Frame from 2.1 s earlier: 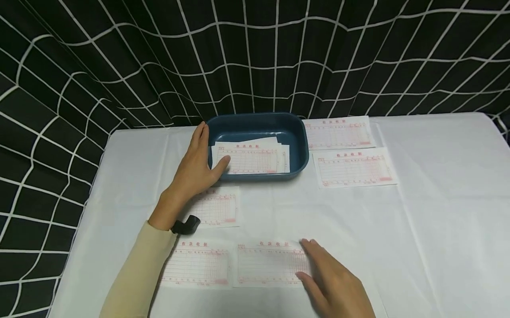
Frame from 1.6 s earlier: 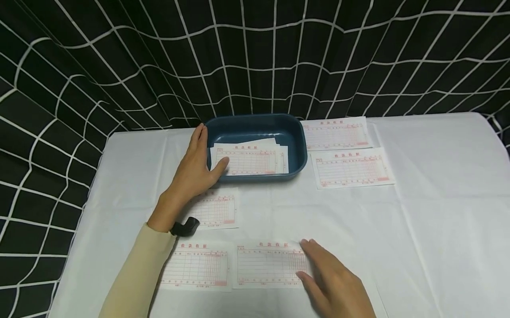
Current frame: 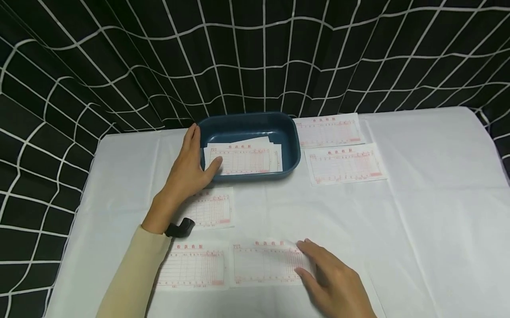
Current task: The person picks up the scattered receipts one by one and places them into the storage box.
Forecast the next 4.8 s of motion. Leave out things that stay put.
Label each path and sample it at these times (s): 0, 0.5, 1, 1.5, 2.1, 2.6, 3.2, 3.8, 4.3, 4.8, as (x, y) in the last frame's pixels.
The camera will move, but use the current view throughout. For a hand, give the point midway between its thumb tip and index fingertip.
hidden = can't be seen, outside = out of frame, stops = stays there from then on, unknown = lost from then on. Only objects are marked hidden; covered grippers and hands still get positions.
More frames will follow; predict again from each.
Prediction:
white receipt with red print: (269, 263) (265, 282) (264, 283) (264, 283) (264, 283) (264, 286) (278, 231) (279, 177) (268, 148) (258, 146)
right hand: (305, 247) (306, 250) (298, 254) (298, 256) (297, 259) (303, 258) (320, 220) (323, 170) (306, 139) (291, 134)

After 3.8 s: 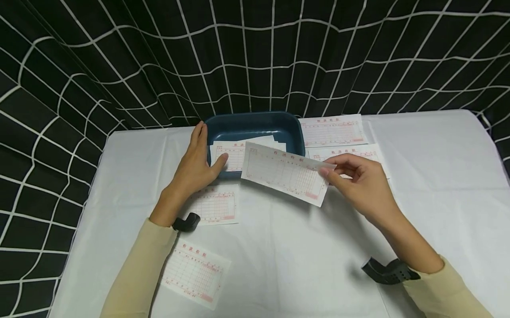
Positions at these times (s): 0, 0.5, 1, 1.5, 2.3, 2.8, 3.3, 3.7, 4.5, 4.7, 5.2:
white receipt with red print: (284, 173) (274, 145) (265, 144) (256, 155) stops
white receipt with red print: (209, 205) (209, 205) (209, 205) (209, 205) (209, 205) (209, 205) (209, 205) (209, 205) (208, 211) (209, 210) (227, 211)
right hand: (327, 168) (310, 138) (295, 134) (294, 129) (275, 167) (241, 194) (237, 199) (237, 200) (239, 200) (244, 201) (264, 202)

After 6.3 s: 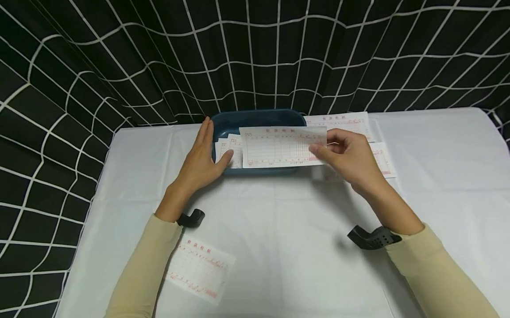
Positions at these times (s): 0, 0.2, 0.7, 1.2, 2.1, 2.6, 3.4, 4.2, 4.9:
white receipt with red print: (284, 147) (283, 140) (256, 134) (247, 133) (257, 154) stops
right hand: (317, 149) (316, 142) (290, 136) (279, 125) (259, 162) (239, 215) (230, 250) (227, 263) (228, 262)

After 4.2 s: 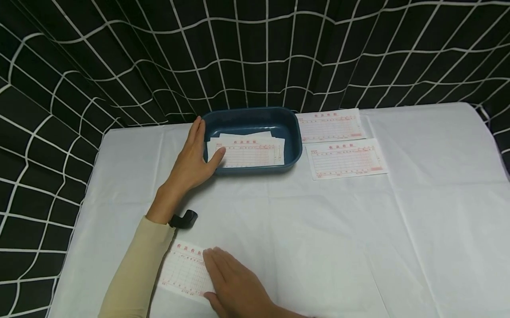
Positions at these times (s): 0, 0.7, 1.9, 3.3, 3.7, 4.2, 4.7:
white receipt with red print: (188, 269) (188, 275) (218, 262) (263, 159) (263, 134) (264, 128) (261, 138)
right hand: (221, 263) (222, 262) (259, 236) (304, 156) (304, 132) (301, 124) (294, 127)

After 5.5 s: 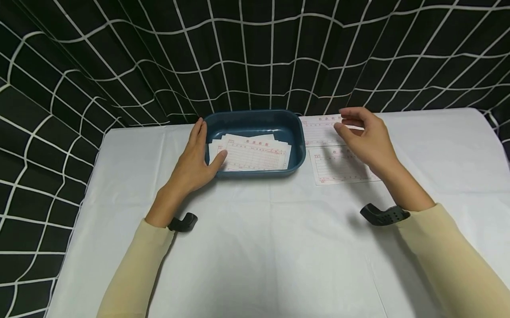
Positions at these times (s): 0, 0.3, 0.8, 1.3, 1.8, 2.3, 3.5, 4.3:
right hand: (342, 122) (350, 131) (358, 139) (360, 150) (361, 152) (363, 151) (365, 153) (369, 155)

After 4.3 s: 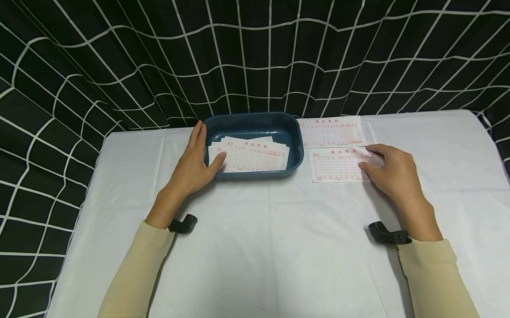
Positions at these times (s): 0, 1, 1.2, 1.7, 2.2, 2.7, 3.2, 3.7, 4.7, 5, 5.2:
white receipt with red print: (346, 164) (348, 166) (350, 165) (354, 135) (309, 134) (274, 138) (264, 135) (267, 141) (260, 153) stops
right hand: (366, 156) (373, 155) (374, 156) (382, 138) (339, 133) (304, 131) (288, 116) (290, 110) (337, 116) (343, 123) (348, 125)

